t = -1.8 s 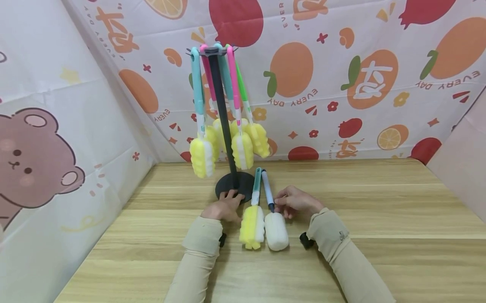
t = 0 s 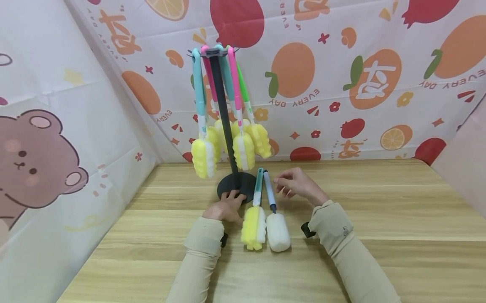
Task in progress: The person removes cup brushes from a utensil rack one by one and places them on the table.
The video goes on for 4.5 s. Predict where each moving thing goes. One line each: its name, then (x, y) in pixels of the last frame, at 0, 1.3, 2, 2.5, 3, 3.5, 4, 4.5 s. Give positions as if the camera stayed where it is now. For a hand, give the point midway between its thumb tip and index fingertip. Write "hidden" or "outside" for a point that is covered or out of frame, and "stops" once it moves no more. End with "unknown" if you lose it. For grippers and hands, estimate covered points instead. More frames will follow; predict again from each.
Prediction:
right hand: (262, 183) (260, 162) (257, 153) (253, 148) (248, 145) (243, 145) (239, 142) (235, 137)

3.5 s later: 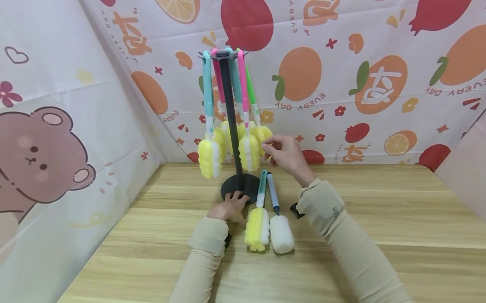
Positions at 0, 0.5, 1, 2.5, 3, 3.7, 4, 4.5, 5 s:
yellow sponge brush with pink handle: (247, 125) (247, 125) (247, 125) (244, 126) (246, 126) (250, 125) (254, 126) (260, 127) (262, 130)
right hand: (249, 146) (245, 143) (241, 138) (230, 137) (232, 136) (236, 136) (240, 137) (246, 138) (248, 141)

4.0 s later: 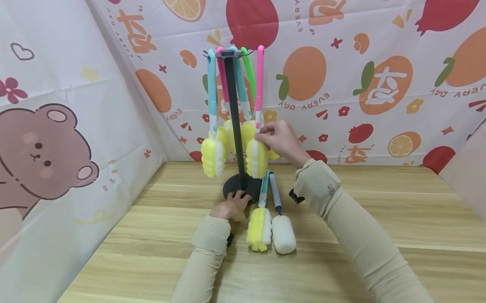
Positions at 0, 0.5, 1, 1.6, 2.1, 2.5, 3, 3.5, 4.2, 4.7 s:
yellow sponge brush with pink handle: (257, 125) (264, 126) (266, 129) (273, 134) (276, 137) (279, 138) (282, 140) (285, 143) (291, 149) (293, 153)
right hand: (244, 136) (249, 137) (252, 140) (258, 145) (262, 147) (265, 148) (268, 150) (272, 153) (278, 158) (281, 163)

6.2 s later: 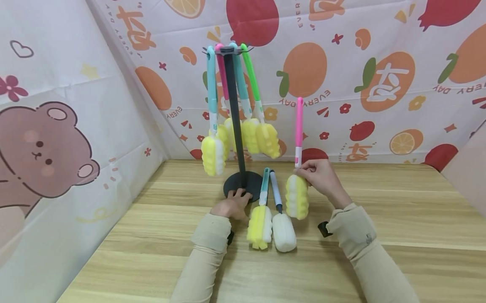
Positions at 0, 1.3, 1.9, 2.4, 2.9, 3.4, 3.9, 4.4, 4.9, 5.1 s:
yellow sponge brush with pink handle: (298, 163) (301, 179) (298, 188) (297, 195) (294, 199) (292, 203) stops
right hand: (285, 173) (288, 186) (288, 195) (286, 202) (283, 206) stops

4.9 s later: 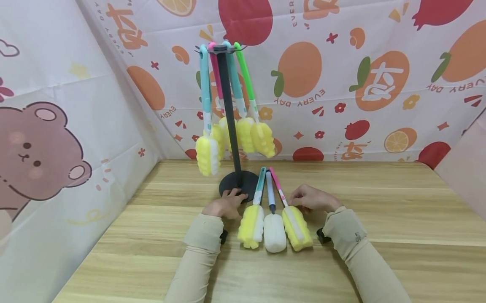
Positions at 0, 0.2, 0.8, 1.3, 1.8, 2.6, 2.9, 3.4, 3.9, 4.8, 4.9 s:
right hand: (278, 207) (278, 206) (279, 192) (281, 185) (280, 178) (278, 171) (278, 168) (274, 156) (272, 145) (270, 134) (270, 133)

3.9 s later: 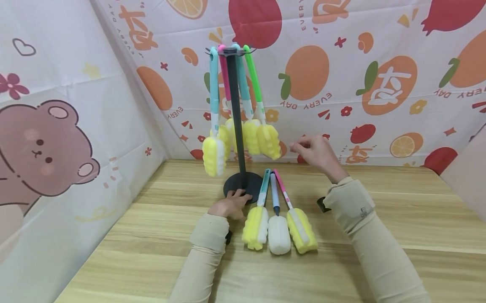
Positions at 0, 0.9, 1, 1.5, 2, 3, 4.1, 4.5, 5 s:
right hand: (278, 147) (276, 135) (276, 134) (272, 130) (270, 126) (260, 122) (252, 118) (250, 117) (247, 120)

